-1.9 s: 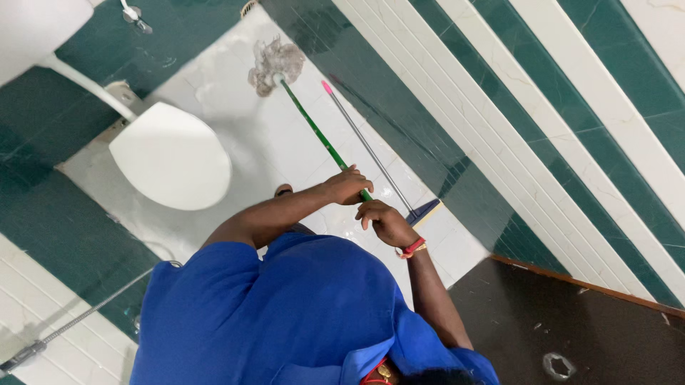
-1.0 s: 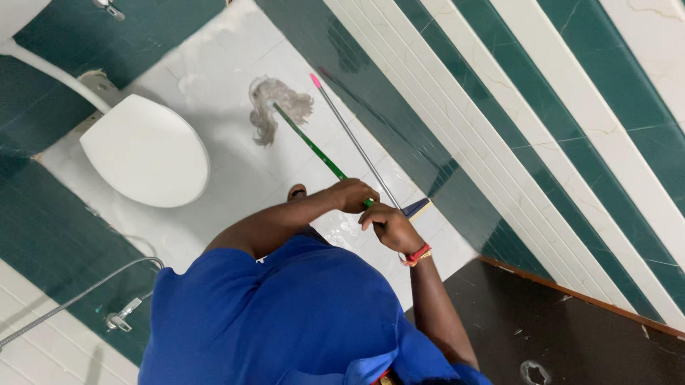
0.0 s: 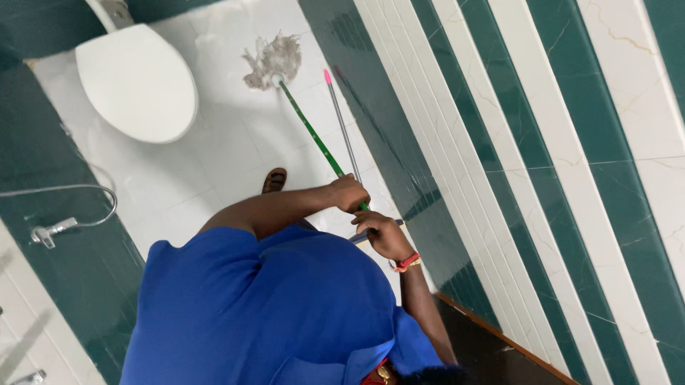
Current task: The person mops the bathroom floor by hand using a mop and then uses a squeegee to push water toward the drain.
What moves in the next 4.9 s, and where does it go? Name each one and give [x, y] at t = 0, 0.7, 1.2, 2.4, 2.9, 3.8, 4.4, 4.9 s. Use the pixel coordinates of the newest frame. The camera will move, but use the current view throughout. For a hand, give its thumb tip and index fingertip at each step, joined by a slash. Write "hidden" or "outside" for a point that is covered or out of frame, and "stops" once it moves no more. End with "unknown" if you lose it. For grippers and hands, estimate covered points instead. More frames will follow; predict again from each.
string mop with green handle: [310, 128] [311, 144] [273, 59] [320, 161] [278, 80] [319, 175] [295, 143] [264, 91]
left hand: [356, 214]/[358, 207] [360, 211]/[366, 206] [306, 136]/[309, 130] [381, 219]/[388, 210] [324, 141]/[323, 133] [395, 231]/[394, 223] [357, 194]/[353, 189] [300, 149]/[303, 140]
right hand: [372, 236]/[359, 233] [370, 226]/[360, 229] [307, 150]/[296, 153] [394, 233]/[387, 235] [317, 157]/[316, 159] [402, 246]/[399, 248] [345, 202]/[340, 209] [292, 168]/[287, 170]

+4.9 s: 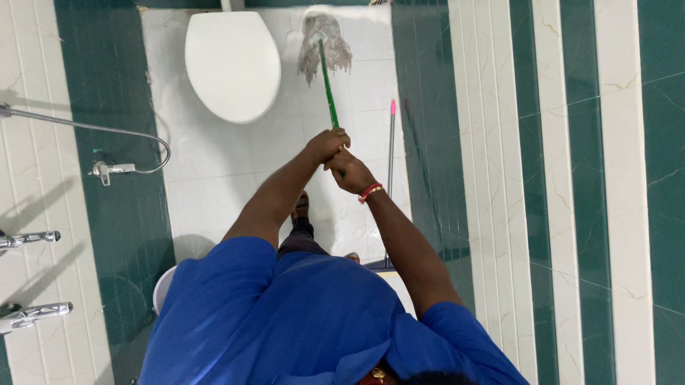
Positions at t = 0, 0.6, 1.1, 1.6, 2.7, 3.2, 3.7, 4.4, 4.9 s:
string mop with green handle: [329, 91] [361, 194] [354, 205] [338, 128] [365, 237] [350, 199] [325, 131] [370, 232] [361, 213]
left hand: [342, 152]/[346, 144] [406, 263]/[411, 253] [404, 272]/[411, 262] [365, 180]/[366, 171] [429, 301]/[423, 292] [392, 253]/[391, 248] [347, 192]/[350, 187] [429, 284]/[430, 276] [433, 245]/[429, 239]
right hand: [333, 167]/[328, 168] [416, 278]/[406, 282] [414, 276]/[405, 276] [358, 188]/[350, 188] [455, 334]/[446, 329] [392, 273]/[393, 278] [332, 208]/[337, 208] [453, 312]/[447, 313] [457, 267]/[448, 272]

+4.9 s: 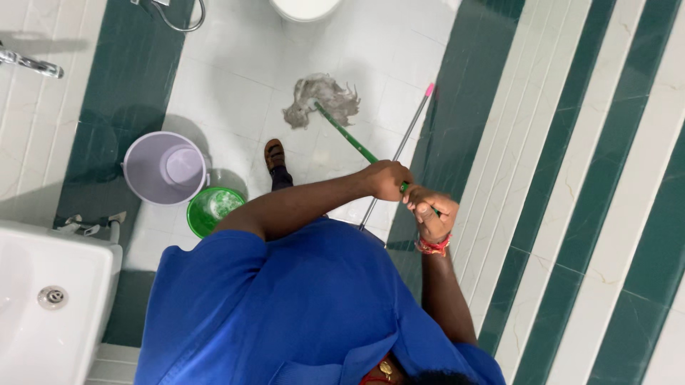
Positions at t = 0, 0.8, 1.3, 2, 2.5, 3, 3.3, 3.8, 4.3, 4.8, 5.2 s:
string mop with green handle: [351, 139] [333, 110] [323, 164] [254, 59] [237, 89] [254, 127] [260, 99] [279, 109] [267, 207] [263, 191] [258, 98]
left hand: [407, 197]/[405, 192] [397, 162]/[386, 157] [385, 223]/[381, 218] [319, 124]/[312, 120] [292, 151]/[281, 148] [321, 230]/[315, 219] [326, 183]/[320, 182] [338, 194]/[330, 192] [317, 309]/[306, 306] [307, 286]/[303, 287] [299, 185]/[300, 185]
right hand: [425, 206]/[415, 212] [408, 167]/[398, 174] [400, 246]/[394, 251] [304, 142]/[301, 148] [300, 151]/[289, 140] [267, 184]/[265, 181] [281, 158]/[277, 155] [304, 160]/[295, 154] [280, 265]/[274, 258] [277, 259]/[274, 252] [269, 163]/[267, 159]

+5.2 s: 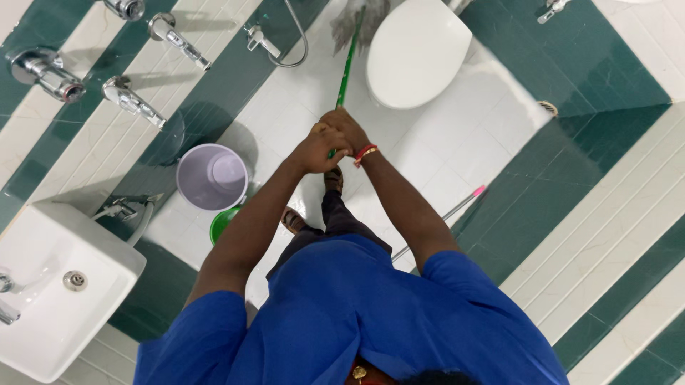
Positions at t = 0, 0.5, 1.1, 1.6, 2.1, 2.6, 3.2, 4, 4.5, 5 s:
string mop with green handle: [347, 71] [351, 68] [327, 172] [321, 154] [354, 63] [335, 116] [335, 213] [361, 102] [366, 156] [372, 227]
left hand: [346, 154]/[346, 155] [353, 163]/[356, 164] [313, 270]/[315, 266] [322, 243]/[319, 244] [357, 132]/[359, 134] [330, 211]/[332, 210] [348, 309]/[343, 305] [382, 164]/[380, 164] [368, 219]/[380, 209] [394, 302]/[398, 295]
right hand: [324, 132]/[323, 129] [331, 148]/[328, 140] [287, 251]/[280, 240] [290, 229]/[285, 222] [333, 127]/[333, 123] [306, 200]/[308, 194] [302, 285]/[302, 272] [342, 152]/[347, 145] [351, 239]/[354, 233] [409, 324]/[407, 335]

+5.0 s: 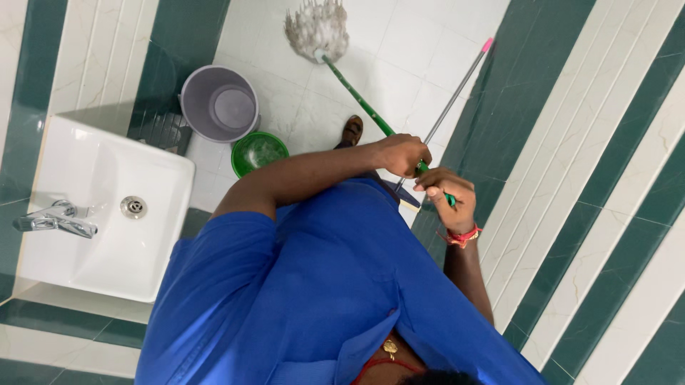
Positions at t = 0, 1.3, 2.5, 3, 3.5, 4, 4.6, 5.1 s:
string mop with green handle: [364, 105] [322, 58] [287, 25] [301, 32] [413, 60] [415, 40] outside outside
left hand: [416, 174]/[419, 166] [367, 137]/[360, 126] [331, 88]/[330, 82] [341, 119]/[343, 114] [436, 148]/[451, 141] [429, 127]/[443, 119] [373, 59]/[381, 50] [389, 73]/[392, 68]
right hand: [427, 186]/[430, 198] [373, 161]/[381, 164] [325, 97]/[327, 102] [333, 137]/[338, 138] [455, 131]/[455, 141] [445, 109]/[445, 120] [354, 60]/[360, 64] [367, 75]/[373, 77]

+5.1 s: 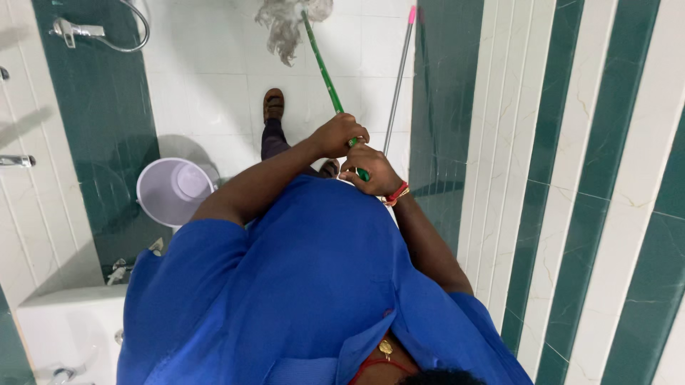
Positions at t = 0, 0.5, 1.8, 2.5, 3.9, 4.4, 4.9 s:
string mop with green handle: [325, 75] outside [361, 91] [355, 48] [397, 101] [393, 70] [377, 161]
left hand: [361, 148]/[363, 143] [343, 65]/[345, 59] [379, 175]/[381, 169] [335, 110]/[350, 104] [376, 166]/[376, 166] [356, 133]/[364, 129] [348, 260]/[349, 255]
right hand: [339, 176]/[345, 174] [323, 84]/[331, 84] [360, 177]/[359, 178] [325, 144]/[324, 144] [365, 174]/[361, 179] [340, 147]/[342, 150] [344, 272]/[344, 271]

